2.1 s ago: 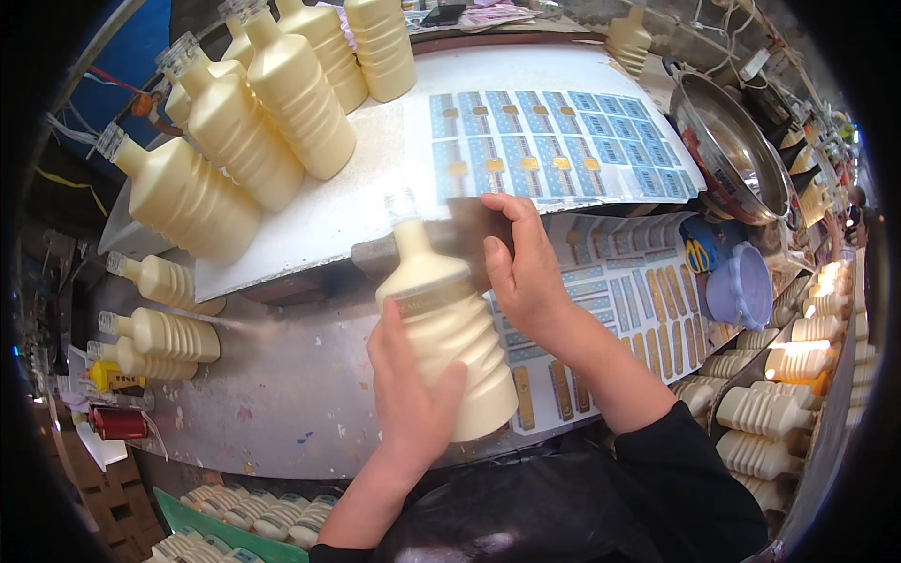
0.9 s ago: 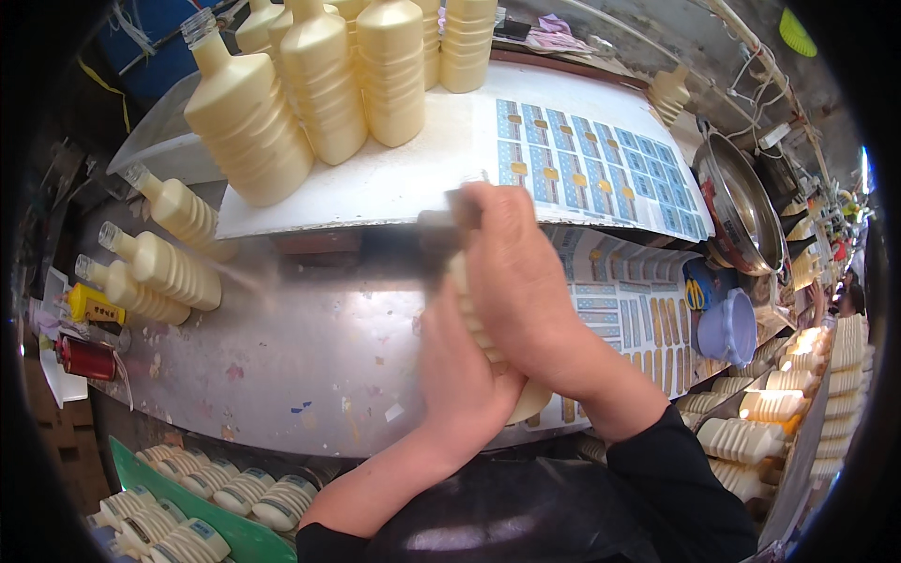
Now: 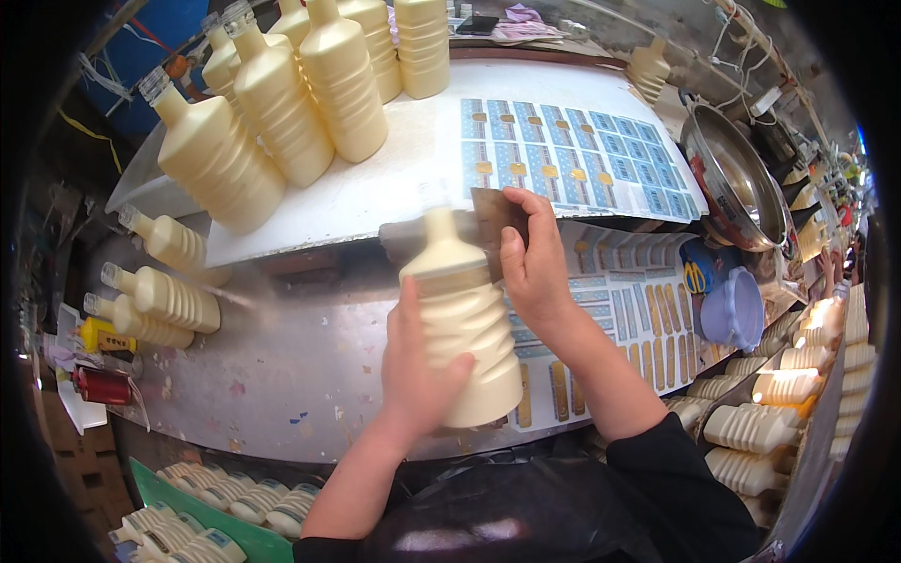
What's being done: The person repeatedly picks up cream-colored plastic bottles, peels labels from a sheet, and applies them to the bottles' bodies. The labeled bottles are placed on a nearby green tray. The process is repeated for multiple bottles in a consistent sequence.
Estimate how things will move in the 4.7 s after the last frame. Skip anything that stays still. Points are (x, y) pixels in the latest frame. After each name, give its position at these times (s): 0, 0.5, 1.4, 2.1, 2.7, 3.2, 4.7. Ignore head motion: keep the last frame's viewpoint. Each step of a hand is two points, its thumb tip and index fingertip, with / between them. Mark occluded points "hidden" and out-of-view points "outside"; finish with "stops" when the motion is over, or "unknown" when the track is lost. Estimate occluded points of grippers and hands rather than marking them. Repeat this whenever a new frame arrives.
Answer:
brown flat scraper: (496, 225) (494, 256) (445, 260) (448, 221) (498, 221) (469, 300) (607, 285)
blue label with gold emblem: (601, 180) (601, 180) (601, 180) (601, 180) (601, 180) (601, 180) (594, 198)
left hand: (468, 357)/(404, 276) (419, 275)/(400, 259) (448, 337)/(407, 274) (470, 348)/(417, 275) (471, 349)/(397, 276) (473, 339)/(396, 282) (472, 398)/(401, 340)
right hand: (510, 230)/(511, 190) (515, 251)/(512, 207) (461, 272)/(464, 246) (474, 225)/(488, 189) (512, 226)/(523, 196) (490, 327)/(490, 312) (603, 236)/(597, 221)

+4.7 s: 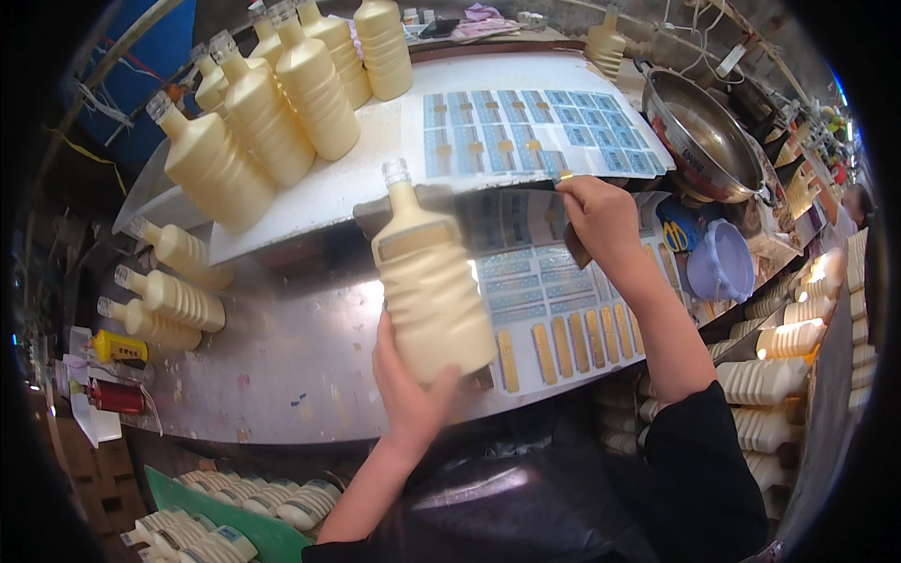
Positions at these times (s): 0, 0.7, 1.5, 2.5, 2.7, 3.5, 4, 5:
brown flat scraper: (577, 246) (553, 313) (518, 392) (525, 391) (520, 393) stops
blue label with gold emblem: (559, 169) (446, 348) stops
left hand: (455, 365)/(384, 314) (427, 347)/(390, 312) (423, 347)/(390, 312) (411, 347)/(390, 310) (421, 350)/(391, 311) (428, 351)/(391, 312) stops
right hand: (566, 199)/(559, 187) (505, 362)/(487, 358) (476, 338)/(468, 311) (484, 329)/(472, 303) (478, 338)/(471, 310) (478, 338)/(470, 308) (476, 339)/(470, 312) (483, 331)/(474, 310)

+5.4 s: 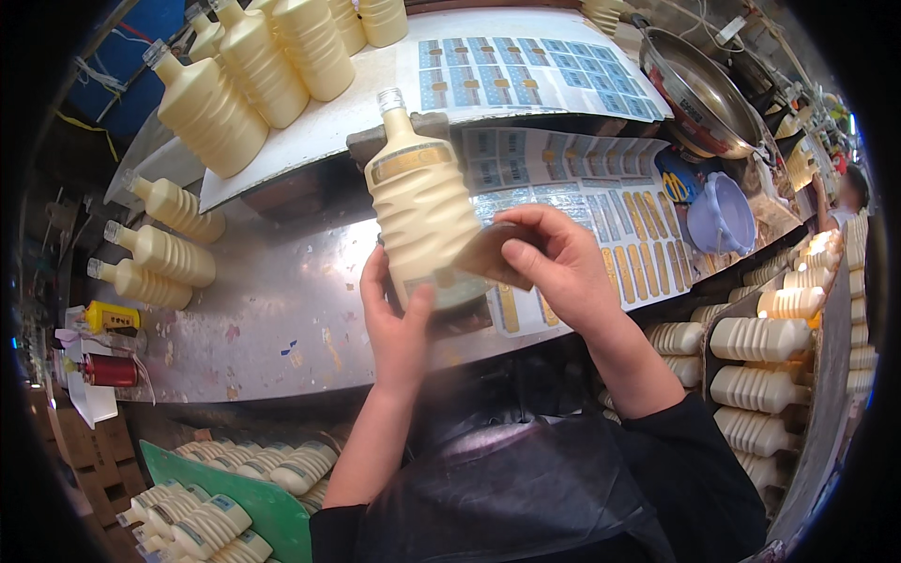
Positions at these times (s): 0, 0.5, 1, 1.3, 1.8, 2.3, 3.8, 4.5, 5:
brown flat scraper: (491, 255) (512, 319) (514, 319) (517, 289) (463, 253) (441, 293) (482, 272) (483, 276) (505, 294)
right hand: (515, 238)/(497, 218) (474, 268)/(466, 256) (474, 270)/(466, 256) (504, 244)/(487, 239) (480, 263)/(473, 234) (478, 306)/(474, 286) (499, 323)/(479, 297) (481, 284)/(484, 260) (512, 275)/(519, 258)

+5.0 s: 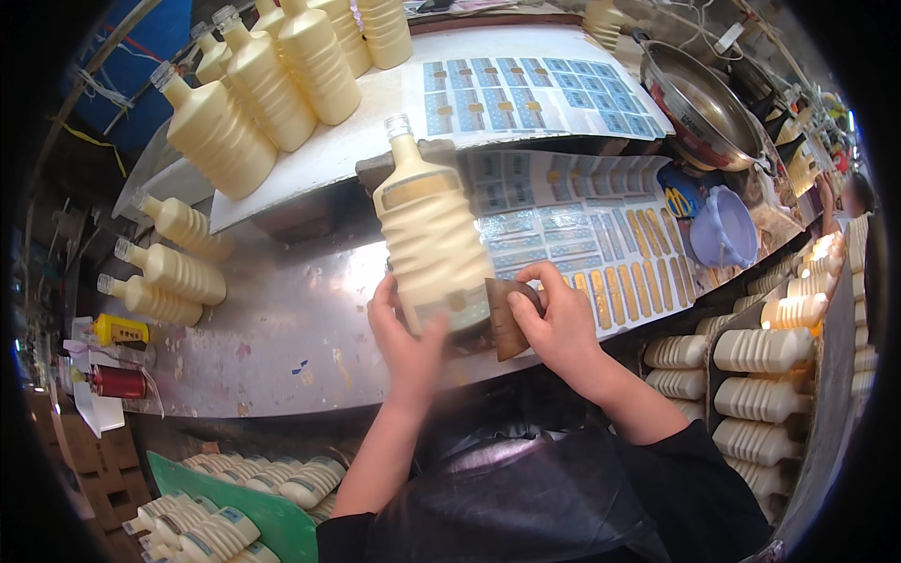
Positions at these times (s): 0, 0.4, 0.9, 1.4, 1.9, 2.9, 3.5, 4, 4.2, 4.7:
cream ribbed bottle: (432, 239) (434, 239) (437, 234) (431, 241) (418, 239) (424, 238) (435, 250) (431, 311) (288, 516) outside
brown flat scraper: (510, 315) (466, 273) (462, 279) (491, 265) (487, 266) (594, 239) (505, 277) (485, 323) (472, 352) (379, 275)
blue label with gold emblem: (455, 301) (453, 307) (451, 308) (450, 309) (427, 306) hidden hidden hidden hidden hidden
left hand: (439, 316)/(390, 280) (451, 326)/(403, 279) (462, 330)/(418, 278) (456, 328)/(397, 277) (428, 319)/(399, 286) (438, 333)/(446, 294) (378, 169)/(377, 161) (394, 358)/(354, 317) (268, 524)/(246, 508) outside
right hand: (517, 297)/(523, 280) (471, 265)/(472, 237) (472, 265)/(472, 241) (500, 260)/(503, 237) (496, 259)/(500, 237) (585, 185)/(586, 172) (463, 236)/(448, 220) (474, 345)/(431, 270) (399, 350)/(348, 282) (310, 277)/(303, 264)

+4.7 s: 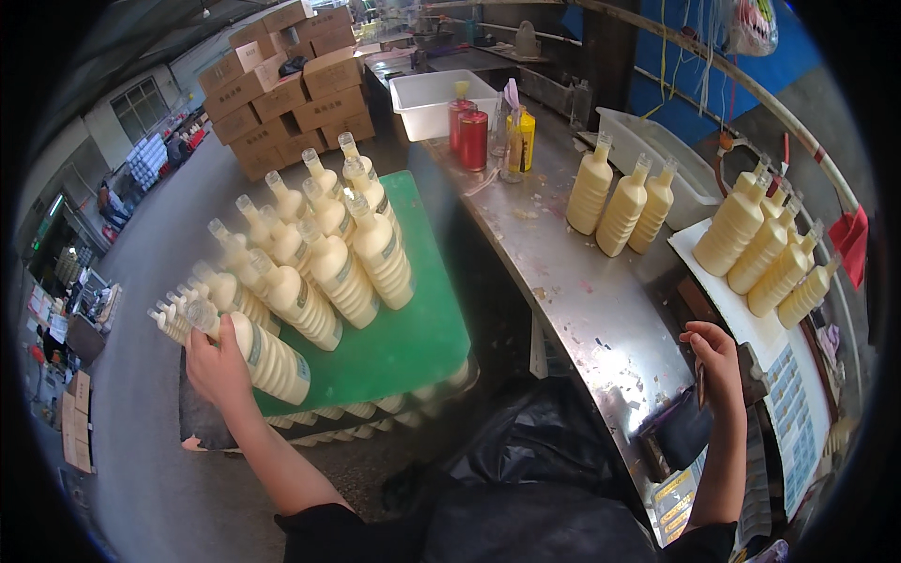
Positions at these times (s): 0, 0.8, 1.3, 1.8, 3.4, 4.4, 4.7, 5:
cream ribbed bottle: (258, 358) (309, 314) hidden hidden hidden hidden hidden hidden
brown flat scraper: (700, 383) (686, 450) (678, 485) (690, 465) hidden (660, 516) (694, 511) (741, 463)
cream ribbed bottle: (622, 211) (622, 211) (625, 219) (712, 382) (721, 403) stops
narrow blue label strip: hidden hidden hidden hidden (688, 477) (679, 469) (722, 452) (729, 406)
left hand: (224, 317)/(211, 322) (501, 203)/(484, 169) (640, 192)/(634, 178) (763, 324)/(748, 311) (705, 444)/(733, 433) (660, 498)/(664, 495) (709, 418)/(729, 404) (718, 396)/(716, 370)
right hand: (691, 338)/(687, 327) (685, 402)/(683, 394) (682, 439)/(678, 431) (698, 422)/(727, 394) (682, 503)/(688, 496) (688, 476)/(683, 474) (709, 469)/(708, 468) (747, 416)/(746, 417)

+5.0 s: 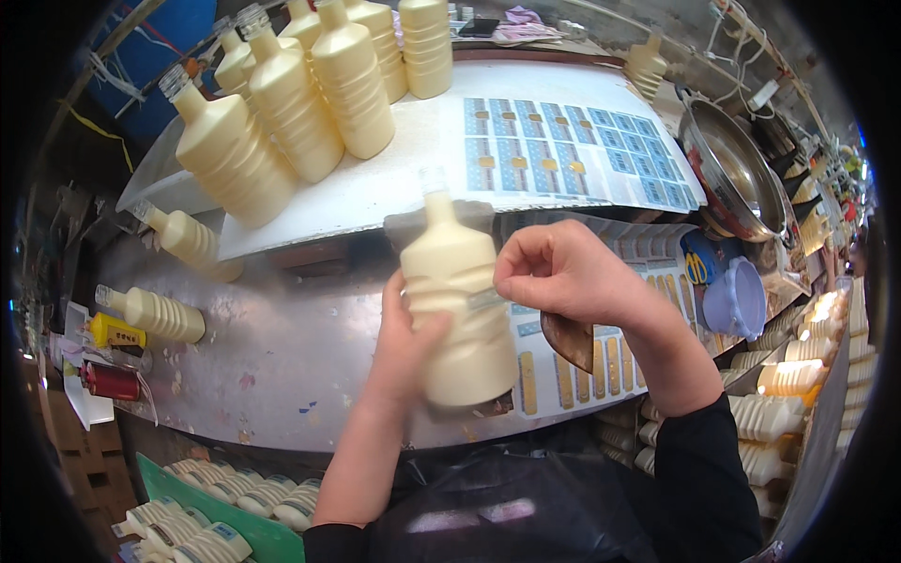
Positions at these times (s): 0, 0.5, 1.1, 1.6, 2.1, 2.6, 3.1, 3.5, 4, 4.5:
brown flat scraper: (569, 338) (512, 321) (517, 315) (524, 315) (521, 326) (515, 330) (527, 327) (517, 333) stops
narrow blue label strip: (470, 300) (442, 269) (444, 267) (450, 270) (446, 273) (446, 275) (442, 275) (448, 273) stops
left hand: (444, 309)/(414, 266) (426, 275)/(413, 244) (421, 262)/(415, 248) (409, 268)/(404, 254) (401, 267)/(400, 252) (405, 269)/(401, 251) (401, 284)/(383, 249) (417, 298)/(399, 255) (428, 281)/(420, 256) (429, 278)/(420, 256)
right hand: (505, 287)/(506, 285) (462, 259)/(465, 263) (474, 251)/(475, 236) (484, 251)/(486, 230) (484, 256)/(487, 237) (477, 257)/(483, 246) (499, 254)/(479, 252) (477, 269)/(482, 244) stops

